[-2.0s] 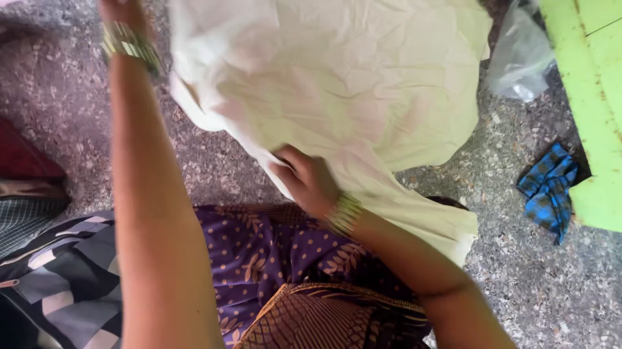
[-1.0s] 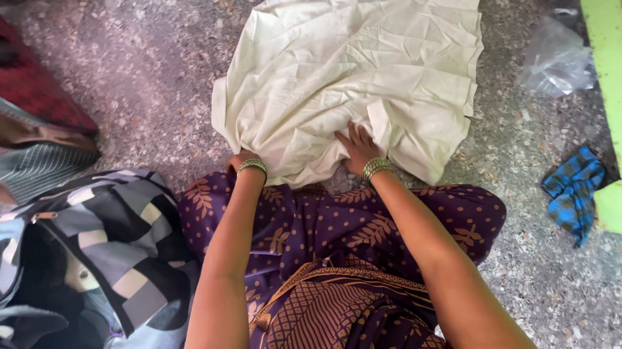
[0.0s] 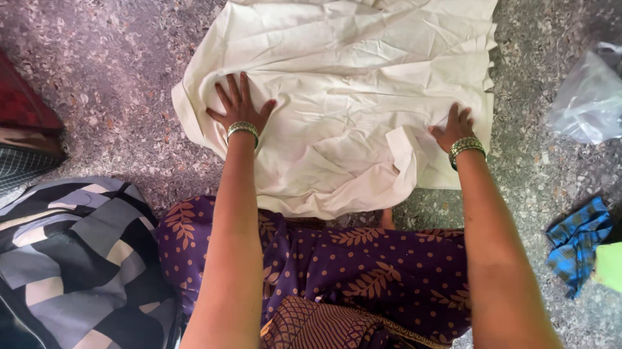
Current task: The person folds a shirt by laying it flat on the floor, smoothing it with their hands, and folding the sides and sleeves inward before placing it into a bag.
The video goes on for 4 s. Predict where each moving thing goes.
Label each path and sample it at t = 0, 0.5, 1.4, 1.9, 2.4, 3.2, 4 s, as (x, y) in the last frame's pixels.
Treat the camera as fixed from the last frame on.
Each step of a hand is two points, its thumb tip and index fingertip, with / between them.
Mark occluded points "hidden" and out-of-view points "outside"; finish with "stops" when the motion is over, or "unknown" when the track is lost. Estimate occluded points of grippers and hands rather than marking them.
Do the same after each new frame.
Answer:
cream long-sleeved shirt: (345, 97) (350, 103) (337, 101) (336, 120) (336, 123) (341, 134) (352, 109)
left hand: (276, 103)/(242, 74) (297, 91)/(291, 54) (282, 104)/(271, 70) (256, 165)/(240, 139) (286, 169)/(285, 149) (261, 242)/(267, 230) (198, 72)/(191, 39)
right hand: (429, 129)/(454, 102) (422, 102)/(434, 78) (385, 78)/(394, 46) (385, 223)/(384, 205) (404, 173)/(410, 151) (485, 194)/(480, 191) (527, 122)/(531, 116)

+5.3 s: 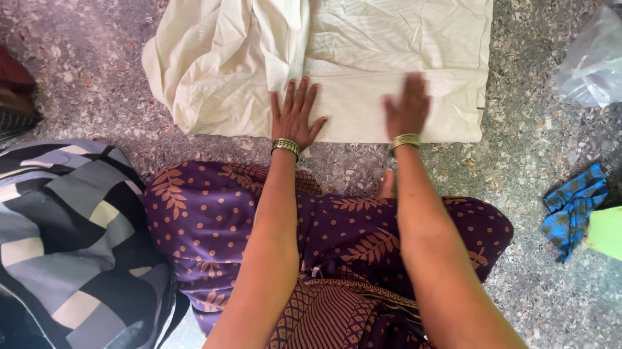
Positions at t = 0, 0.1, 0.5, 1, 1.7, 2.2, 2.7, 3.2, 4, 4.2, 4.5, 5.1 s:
cream long-sleeved shirt: (326, 63) (328, 63) (333, 61) (336, 65) (338, 61) (325, 63) (337, 52) (342, 49) (340, 51) (339, 51) (341, 47) (337, 44)
left hand: (325, 116)/(313, 84) (327, 118)/(316, 85) (326, 118)/(318, 85) (327, 117)/(318, 83) (251, 96)/(214, 74) (252, 104)/(235, 78) (263, 92)/(245, 66) stops
right hand: (384, 94)/(411, 73) (424, 93)/(456, 78) (327, 100)/(340, 69) (420, 80)/(453, 64) (423, 75)/(459, 58) (408, 67)/(410, 62) (442, 98)/(460, 70) (489, 94)/(499, 94) (496, 90)/(504, 96) (499, 77)/(503, 81) (500, 83)/(523, 65) (495, 125)/(502, 123)

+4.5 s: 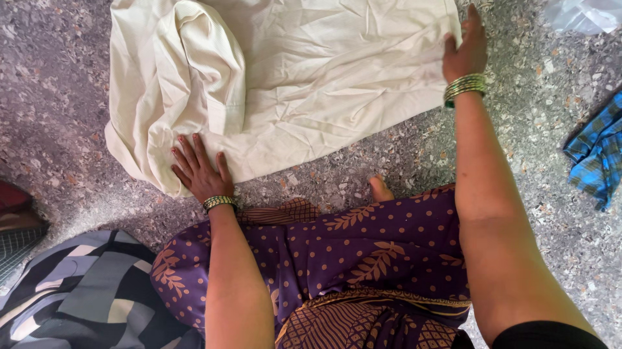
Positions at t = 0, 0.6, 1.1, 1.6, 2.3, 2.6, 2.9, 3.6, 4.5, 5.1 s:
cream long-sleeved shirt: (277, 74) (273, 72) (270, 73) (274, 84) (269, 77) (271, 77) (273, 78) (274, 96) (290, 125) (272, 132)
left hand: (218, 152)/(194, 134) (217, 151)/(192, 134) (216, 148)/(188, 132) (245, 97)/(245, 93) (307, 111)/(292, 82) (310, 111)/(295, 82) (308, 112)/(295, 82) (321, 148)/(306, 118) (187, 198)/(184, 189) (190, 189)/(186, 179)
right hand: (454, 37)/(470, 11) (465, 81)/(473, 75) (437, 38)/(438, 31) (408, 49)/(405, 40) (361, 72)/(384, 39) (356, 65)/(370, 28) (302, 101)/(305, 63) (372, 117)/(385, 74) (272, 166)/(283, 163) (374, 76)/(361, 71)

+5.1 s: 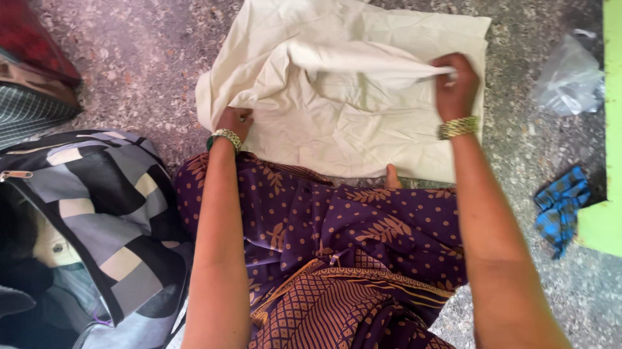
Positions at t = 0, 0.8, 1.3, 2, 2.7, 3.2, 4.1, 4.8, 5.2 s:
cream long-sleeved shirt: (345, 95) (366, 93) (358, 88) (359, 88) (362, 92) (370, 102) (346, 115) (342, 116) (360, 118)
left hand: (251, 119)/(251, 111) (269, 108)/(257, 112) (343, 136)/(338, 108) (341, 146)/(333, 112) (343, 139)/(339, 110) (346, 135)/(345, 108) (330, 85)/(329, 63) outside (296, 96)/(284, 94)
right hand: (442, 76)/(436, 68) (489, 128)/(480, 112) (385, 143)/(388, 123) (381, 141)/(389, 133) (455, 74)/(463, 59) (490, 51)/(497, 39) (455, 131)/(458, 126) (451, 136)/(455, 124) (456, 144)/(460, 131)

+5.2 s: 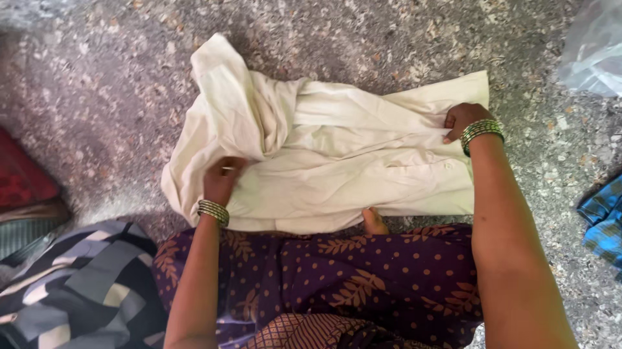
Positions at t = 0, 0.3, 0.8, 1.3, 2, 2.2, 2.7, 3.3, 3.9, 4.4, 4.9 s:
cream long-sleeved shirt: (326, 155) (312, 155) (323, 181) (307, 199) (310, 184) (309, 179) (318, 178) (321, 179) (306, 163) (305, 162) (297, 156)
left hand: (245, 161)/(235, 159) (248, 126)/(204, 108) (162, 181)/(145, 181) (115, 269)/(99, 263) (228, 187)/(241, 155) (225, 170)/(232, 163) (213, 202)/(213, 197) (207, 189)/(205, 176) (307, 183)/(301, 153) (301, 178)/(296, 148) (301, 176)/(295, 146)
right hand: (447, 147)/(449, 130) (437, 142)/(443, 125) (497, 115)/(490, 111) (486, 136)/(478, 125) (385, 187)/(367, 167) (372, 190)/(370, 173) (468, 132)/(466, 132) (474, 116)/(510, 108) (327, 153)/(354, 122) (359, 124)/(385, 94) (415, 105)/(422, 82)

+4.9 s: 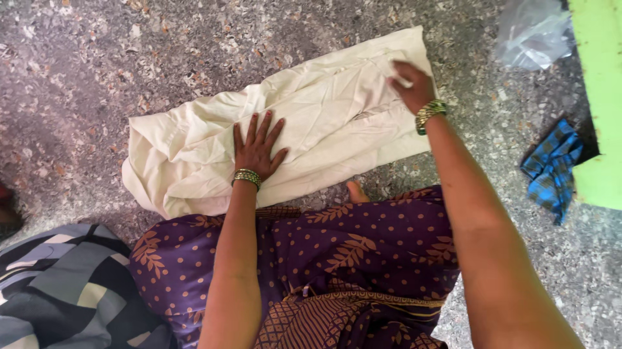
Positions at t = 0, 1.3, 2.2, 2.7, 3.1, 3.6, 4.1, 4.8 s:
cream long-sleeved shirt: (282, 131) (258, 143) (262, 142) (308, 130) (301, 127) (299, 129) (269, 141) (258, 143)
left hand: (286, 149)/(281, 119) (325, 136)/(303, 117) (335, 150)/(317, 129) (310, 130)/(317, 120) (338, 138)/(312, 112) (316, 137)/(294, 115) (229, 160)/(250, 147) (248, 174)/(230, 177)
right hand: (390, 83)/(394, 64) (381, 119)/(385, 103) (360, 123)/(370, 104) (362, 138)/(367, 99) (378, 109)/(389, 94) (364, 127)/(376, 114) (301, 164)/(297, 133) (272, 227)/(259, 181)

